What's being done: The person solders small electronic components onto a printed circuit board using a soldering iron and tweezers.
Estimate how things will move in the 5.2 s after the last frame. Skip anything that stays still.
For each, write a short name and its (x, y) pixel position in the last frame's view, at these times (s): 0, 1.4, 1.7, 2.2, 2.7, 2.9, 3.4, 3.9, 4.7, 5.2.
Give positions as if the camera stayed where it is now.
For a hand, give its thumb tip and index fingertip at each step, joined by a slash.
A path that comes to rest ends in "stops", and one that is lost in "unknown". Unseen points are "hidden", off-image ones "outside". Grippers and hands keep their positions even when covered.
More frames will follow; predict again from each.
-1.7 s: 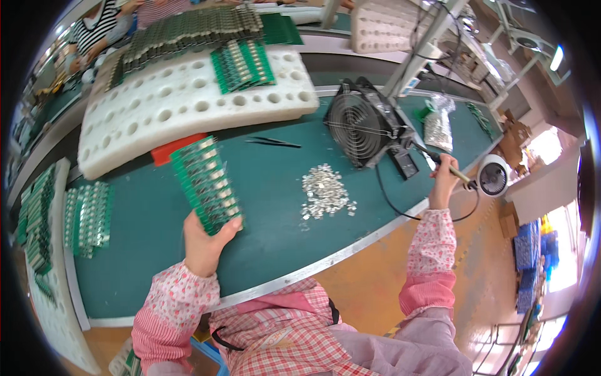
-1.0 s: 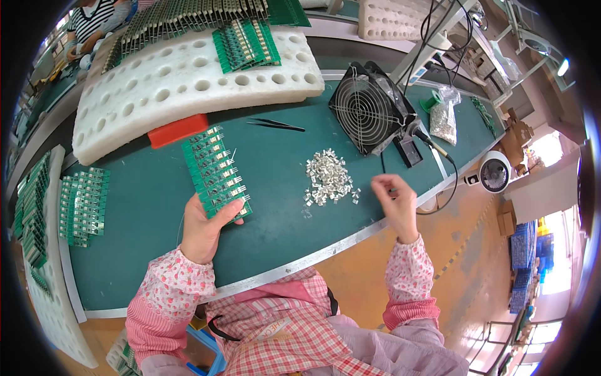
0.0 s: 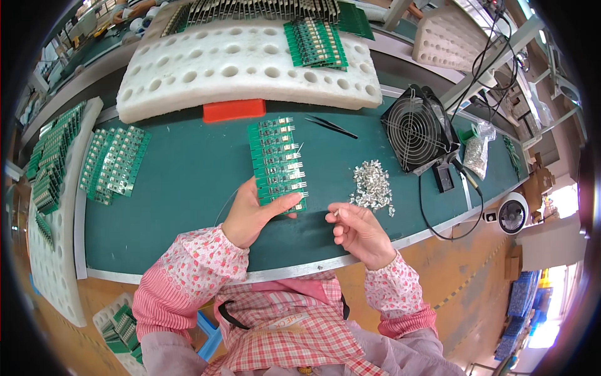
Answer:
green circuit board panel: (277, 164) (258, 153) (260, 157) (253, 174) (253, 205) (251, 206) (225, 220) (264, 264) (280, 265) (225, 196)
soldering iron: (458, 166) (458, 166) (458, 166) (458, 166) (458, 166) (458, 166) (458, 166) (458, 166) (393, 237) (312, 209)
thin solder wire: (228, 199) (223, 191) (225, 191) (298, 163) (305, 180) (304, 182) (265, 171) (214, 227) (228, 231) (273, 182)
small silver component: (336, 213) (299, 197) (302, 199) (301, 209) (305, 221) (305, 226) hidden hidden hidden hidden
left hand: (296, 197)/(294, 180) (292, 192)/(287, 179) (294, 201)/(290, 186) (297, 212)/(292, 198) (301, 232)/(299, 216) (301, 237)/(298, 219) (283, 219)/(278, 208) (259, 220)/(266, 212) (267, 223)/(273, 216) (283, 232)/(275, 214)
right hand: (345, 209)/(327, 206) (308, 197)/(306, 196) (307, 200)/(309, 197) (307, 216)/(306, 205) (313, 227)/(314, 217) (312, 233)/(316, 223) (412, 200)/(418, 189) (470, 169)/(458, 161) (387, 241)/(382, 227) (293, 230)/(298, 218)

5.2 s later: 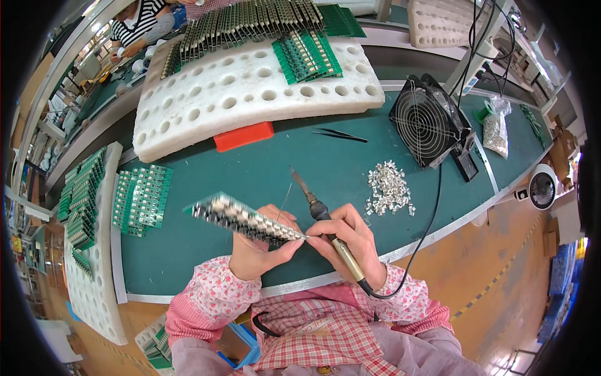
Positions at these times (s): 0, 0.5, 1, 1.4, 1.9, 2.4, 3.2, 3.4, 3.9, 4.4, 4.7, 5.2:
green circuit board panel: (242, 219) (253, 211) (288, 292) (299, 277) (301, 279) (302, 281) (309, 294) (309, 294) (310, 296) (253, 236) (244, 202) (273, 214)
soldering iron: (325, 221) (329, 228) (405, 256) (393, 271) (385, 272) (385, 274) (366, 265) (363, 266) (364, 272) (360, 231) (335, 230) (341, 239)
thin solder wire: (285, 200) (290, 197) (232, 261) (242, 255) (242, 258) (244, 259) (258, 277) (258, 277) (258, 278) (234, 229) (222, 234) (240, 240)
left hand: (301, 246)/(290, 231) (303, 245)/(291, 231) (281, 251)/(281, 243) (284, 244)/(281, 235) (285, 247)/(284, 237) (283, 247)/(286, 237) (293, 258)/(293, 259) (294, 258)/(295, 259) (296, 258)/(297, 258) (291, 235)/(282, 227) (287, 233)/(282, 219) (281, 236)/(291, 234)
right hand: (311, 242)/(312, 231) (312, 243)/(315, 234) (393, 259)/(399, 247) (403, 282)/(407, 260) (384, 283)/(396, 265) (390, 287)/(398, 269) (357, 270)/(360, 258) (356, 271)/(356, 262) (358, 276)/(361, 268) (347, 240)/(345, 226) (310, 245)/(323, 218) (304, 255)/(331, 233)

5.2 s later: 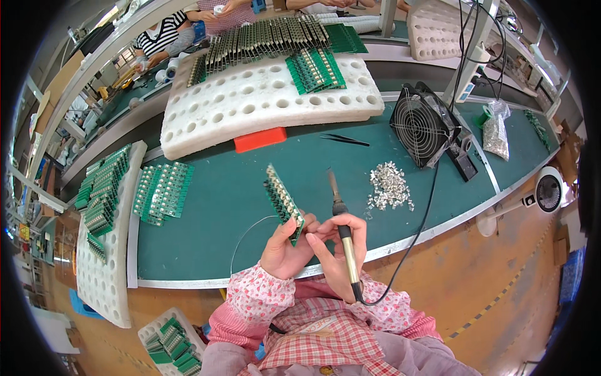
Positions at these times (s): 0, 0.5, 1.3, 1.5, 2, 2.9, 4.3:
green circuit board panel: (284, 202) (281, 205) (284, 202) (284, 197) (300, 203) (311, 212) (293, 231)
soldering iron: (343, 224) (355, 216) (334, 229) (337, 227) (345, 209) (351, 232) (329, 237)
thin solder wire: (254, 224) (255, 229) (248, 226) (245, 224) (265, 235) (214, 197) (220, 185)
left hand: (290, 221)/(299, 221) (274, 238)/(288, 237) (300, 235)/(303, 230) (310, 224)/(310, 216) (325, 240)/(333, 250) (255, 190)/(255, 196) (245, 172)/(256, 202)
right hand: (310, 240)/(334, 219) (313, 244)/(344, 209) (310, 246)/(319, 240) (320, 232)/(324, 228) (331, 211)/(335, 208) (338, 252)/(338, 236) (317, 256)/(313, 232)

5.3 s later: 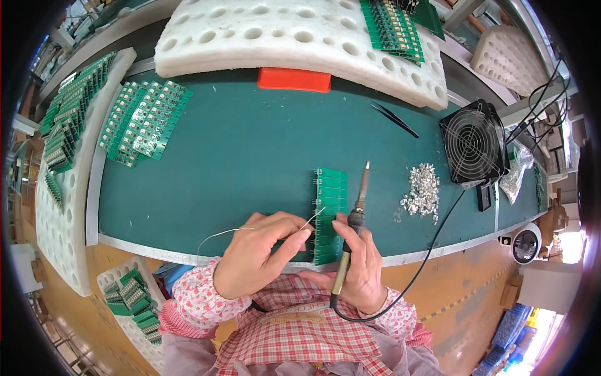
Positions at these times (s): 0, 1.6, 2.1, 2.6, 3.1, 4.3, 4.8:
green circuit board panel: (330, 214) (314, 187) (308, 188) (315, 195) (317, 199) stops
soldering iron: (353, 230) (405, 198) (392, 200) (400, 185) (398, 169) (385, 172) (384, 165)
thin solder wire: (249, 228) (244, 153) (239, 151) (248, 154) (252, 156) stops
small silver component: hidden hidden (370, 204) (367, 189) (358, 168) (343, 180) (337, 181)
left hand: (303, 235)/(303, 239) (311, 168)/(308, 152) (306, 165)/(302, 151) (317, 178)/(313, 159) (323, 181)/(317, 166) stops
right hand: (314, 267)/(343, 221) (395, 211)/(396, 203) (379, 211)/(385, 204) (371, 198)/(385, 188) (365, 174)/(383, 156) (350, 183)/(369, 161) (348, 180)/(366, 155)

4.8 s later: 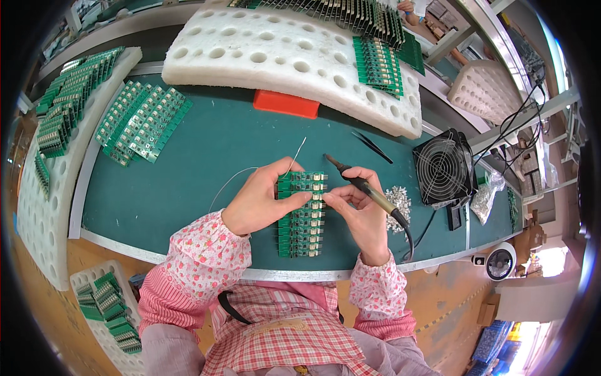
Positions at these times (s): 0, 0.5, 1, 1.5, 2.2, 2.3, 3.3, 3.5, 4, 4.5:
green circuit board panel: (301, 213) (304, 216) (311, 213) (308, 182) (298, 189) (297, 188) (300, 191) (302, 195) (304, 201) (304, 202)
soldering iron: (362, 184) (366, 188) (372, 196) (415, 223) (395, 284) (395, 284) (400, 277) (401, 267) (388, 269) (389, 269)
thin solder wire: (246, 169) (249, 168) (261, 158) (249, 206) (248, 218) (249, 217) (253, 223) (260, 238) (263, 246) (266, 243)
left hand: (308, 197)/(303, 184) (315, 202)/(309, 183) (321, 209)/(314, 182) (301, 204)/(311, 202) (294, 215)/(299, 211) (296, 216)/(301, 210) (299, 214)/(300, 217) (300, 225)/(304, 226) (303, 233)/(304, 235) (304, 230)/(305, 233)
right hand: (328, 197)/(345, 175) (331, 200)/(351, 176) (337, 205)/(359, 186) (409, 243)/(409, 206) (405, 295)/(407, 279) (404, 298)/(407, 281) (403, 290)/(408, 278) (396, 270)/(402, 260) (376, 267)/(386, 259) (377, 266)/(387, 258)

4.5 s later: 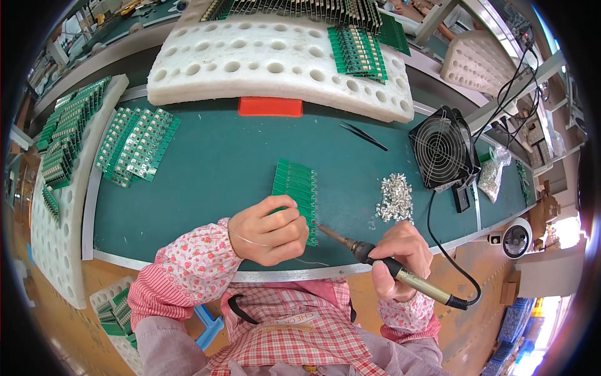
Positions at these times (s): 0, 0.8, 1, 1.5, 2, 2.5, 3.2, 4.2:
green circuit board panel: (295, 201) (293, 195) (293, 199) (294, 199) (294, 202) (294, 201) (293, 199) (270, 171)
soldering iron: (384, 262) (402, 249) (398, 254) (386, 265) (374, 273) (384, 269) (380, 274) (479, 203)
thin solder wire: (261, 245) (227, 206) (245, 238) (252, 249) (255, 251) (254, 251) (256, 248) hidden
left hand: (298, 229)/(298, 232) (285, 207)/(280, 201) (290, 227)/(294, 224) (294, 231)/(295, 235) (300, 232)/(293, 241) (297, 232)/(298, 234) (296, 231)/(299, 232) (256, 169)/(243, 166)
right hand: (371, 260)/(381, 250) (396, 249)/(405, 237) (389, 253)/(398, 244) (374, 261)/(385, 254) (361, 266)/(369, 260) (371, 264)/(381, 258) (367, 267)/(373, 261) (481, 191)/(483, 184)

